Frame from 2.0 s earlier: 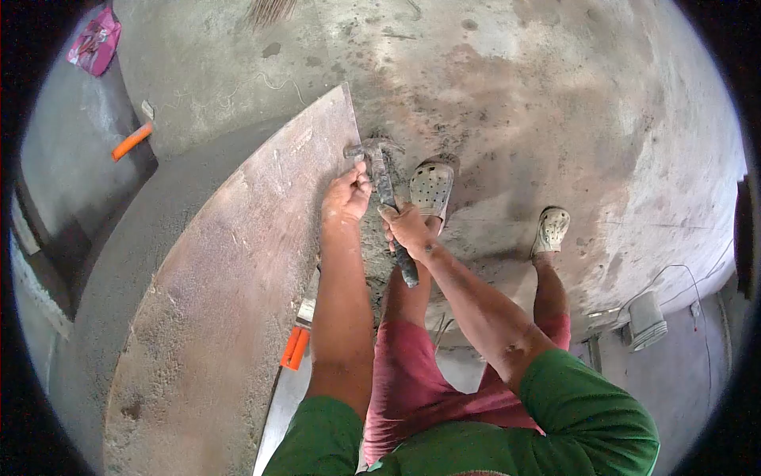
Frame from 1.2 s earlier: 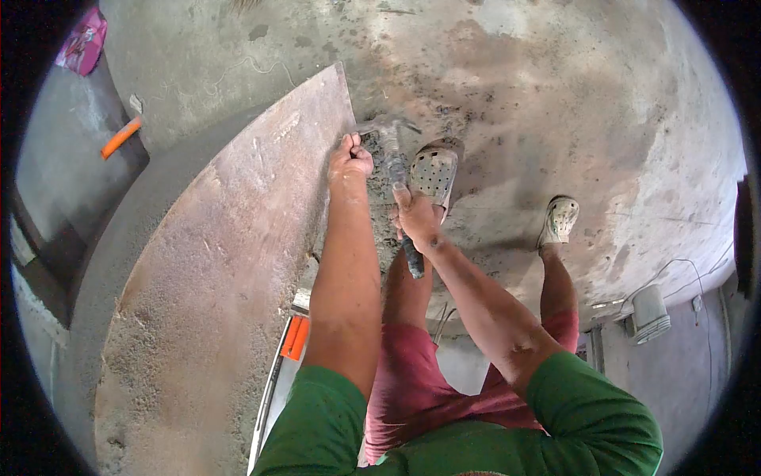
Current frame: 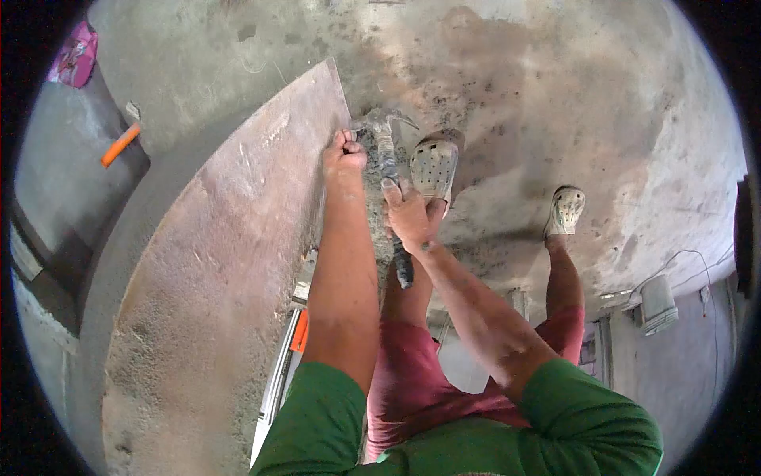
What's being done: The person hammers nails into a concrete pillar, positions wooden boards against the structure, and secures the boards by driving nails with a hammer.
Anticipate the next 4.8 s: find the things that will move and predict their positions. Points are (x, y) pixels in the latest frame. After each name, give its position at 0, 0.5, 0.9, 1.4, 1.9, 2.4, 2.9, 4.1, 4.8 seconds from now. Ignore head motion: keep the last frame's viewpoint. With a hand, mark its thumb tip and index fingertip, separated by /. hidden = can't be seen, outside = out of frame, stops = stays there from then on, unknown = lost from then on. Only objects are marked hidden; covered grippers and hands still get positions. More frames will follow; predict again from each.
claw hammer with black grip: (390, 184) (414, 187) (409, 189) (389, 186) (394, 192) (397, 190) (576, 228) hidden hidden
left hand: (335, 130)/(335, 130) (334, 133)/(334, 133) (334, 133)/(334, 134) (333, 130)/(334, 131) (334, 131)/(334, 131) (333, 133)/(334, 133) (389, 212)/(392, 214) outside outside
right hand: (398, 190)/(391, 194) (411, 188)/(401, 196) (405, 190)/(399, 197) (388, 188)/(387, 193) (384, 193)/(386, 197) (392, 193)/(394, 196) (577, 229)/(572, 220) (690, 416)/(694, 406) unknown

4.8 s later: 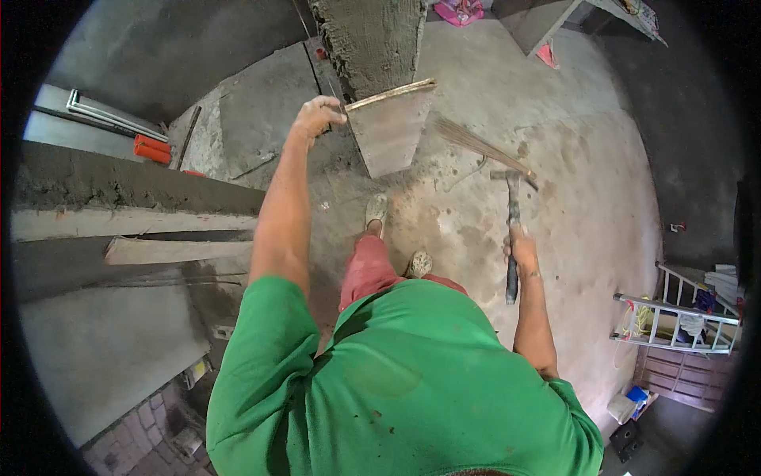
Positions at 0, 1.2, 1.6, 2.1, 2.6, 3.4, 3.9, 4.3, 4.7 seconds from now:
claw hammer with black grip: (515, 226) (471, 132) (470, 131) (471, 133) (461, 157) (427, 160) stops
left hand: (343, 118)/(337, 107) (353, 114)/(344, 109) (352, 115)/(344, 109) (354, 115)/(345, 110) (354, 115)/(344, 110) (339, 309)/(338, 304) (317, 325)/(315, 309) (305, 324)/(300, 306) (307, 318)/(305, 312)
right hand: (512, 222)/(508, 232) (467, 124)/(461, 129) (468, 123)/(461, 128) (468, 124)/(463, 132) (458, 156)/(460, 166) (421, 154)/(422, 162) stops

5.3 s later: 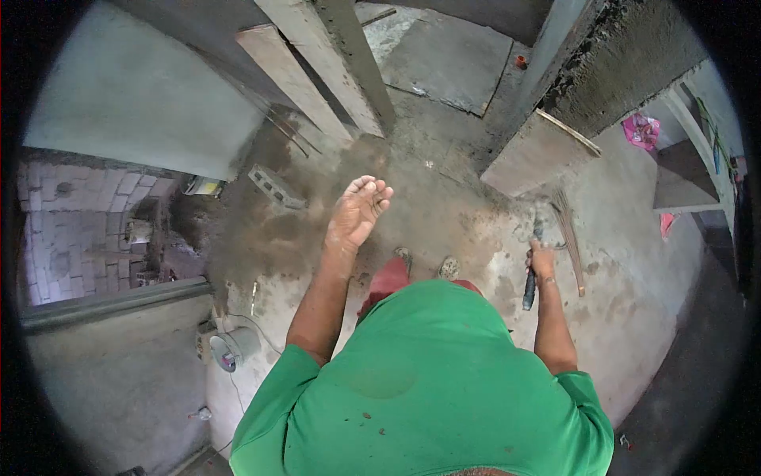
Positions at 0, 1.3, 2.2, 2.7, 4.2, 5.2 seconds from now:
claw hammer with black grip: (536, 248) (514, 322) (487, 382) (548, 383) (671, 346) (707, 304)
left hand: (370, 187)/(370, 181) (419, 203)/(421, 184) (491, 217)/(491, 218) (596, 257)/(595, 257) (723, 238)/(723, 240) (732, 175)/(732, 172)
right hand: (530, 239)/(531, 248) (506, 323)/(511, 329) (482, 376)/(480, 386) (546, 376)/(541, 385) (671, 342)/(669, 347) (706, 303)/(706, 307)

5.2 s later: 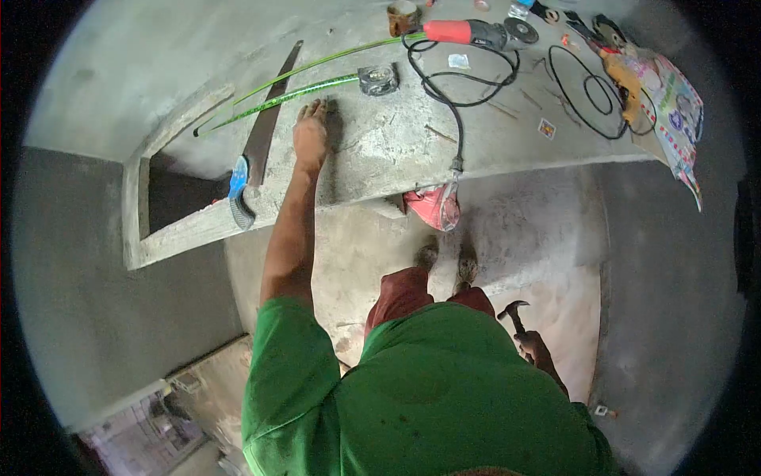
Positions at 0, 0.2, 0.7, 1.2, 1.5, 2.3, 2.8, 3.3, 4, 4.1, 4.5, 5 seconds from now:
claw hammer with black grip: (523, 336) (538, 314) (545, 303) (521, 278) (479, 277) (427, 187) (363, 167) (343, 174) (346, 175) (348, 170) (357, 152) (355, 298)
small metal nail: hidden (327, 105) (298, 144) hidden hidden hidden (309, 182) (307, 183) (306, 184) hidden hidden hidden
left hand: (320, 118)/(323, 104) (325, 118)/(328, 110) (288, 145)/(289, 145) (322, 373)/(325, 367) (311, 396)/(311, 392) (313, 192)/(308, 190) (325, 199)/(307, 190) (324, 199)/(306, 190) (323, 199)/(306, 190) (323, 198)/(308, 190) (300, 188)/(297, 185) (314, 380)/(314, 378)
right hand: (514, 337)/(518, 344) (528, 316)/(534, 322) (540, 310)/(541, 311) (514, 283)/(525, 280) (472, 286)/(479, 269) (430, 206)/(434, 199) (370, 178)/(354, 149) (355, 181)/(329, 158) (353, 179)/(327, 157) (359, 178)/(335, 159) (365, 173)/(354, 140) (355, 309)/(349, 292)

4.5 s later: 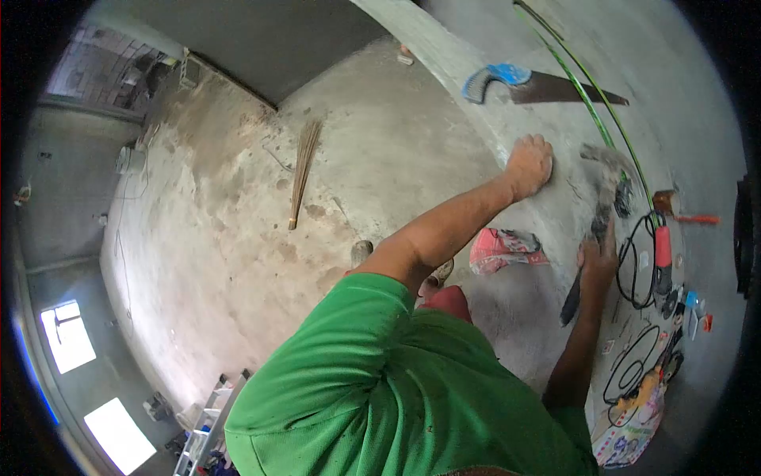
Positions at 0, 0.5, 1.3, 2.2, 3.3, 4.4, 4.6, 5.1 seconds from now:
claw hammer with black grip: (601, 226) (432, 239) (335, 121) (224, 118) (175, 110) (154, 116) (152, 104) (157, 109)
left hand: (543, 161)/(541, 155) (299, 220)/(300, 218) (180, 176)/(180, 176) (135, 122)/(137, 121) (164, 49)/(167, 49) (176, 71)/(178, 72) (170, 75)/(171, 76) (179, 64)/(181, 65)
right hand: (589, 240)/(605, 219) (419, 243)/(432, 228) (327, 130)/(334, 125) (220, 121)/(224, 123) (174, 107)/(176, 111) (157, 114)/(157, 116) (153, 102)/(153, 102) (159, 106)/(160, 108)

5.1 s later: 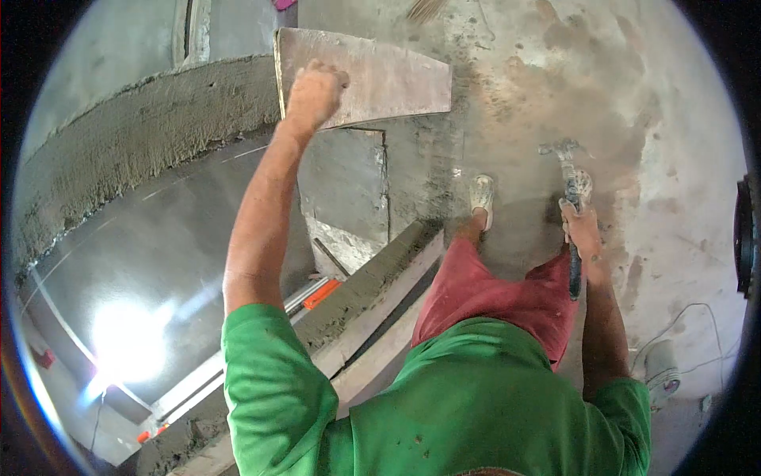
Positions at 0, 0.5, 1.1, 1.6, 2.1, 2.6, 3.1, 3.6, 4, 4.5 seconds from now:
claw hammer with black grip: (573, 209) (443, 158) (366, 142) (352, 140) (363, 149) (362, 142) (363, 139) (368, 139) (359, 134) (358, 135)
left hand: (339, 84)/(343, 78) (300, 77)/(307, 74) (302, 86)/(307, 80) (299, 87)/(304, 81) (295, 86)/(304, 81) (289, 36)/(270, 17) (296, 50)/(280, 27) stops
right hand: (562, 202)/(566, 205) (435, 147)/(435, 154) (358, 130)/(361, 141) (342, 135)/(350, 143) (354, 140)/(364, 147) (354, 137)/(366, 143) (356, 137)/(367, 145) (358, 141)/(368, 147) (349, 135)/(360, 133) (342, 137)/(355, 131)

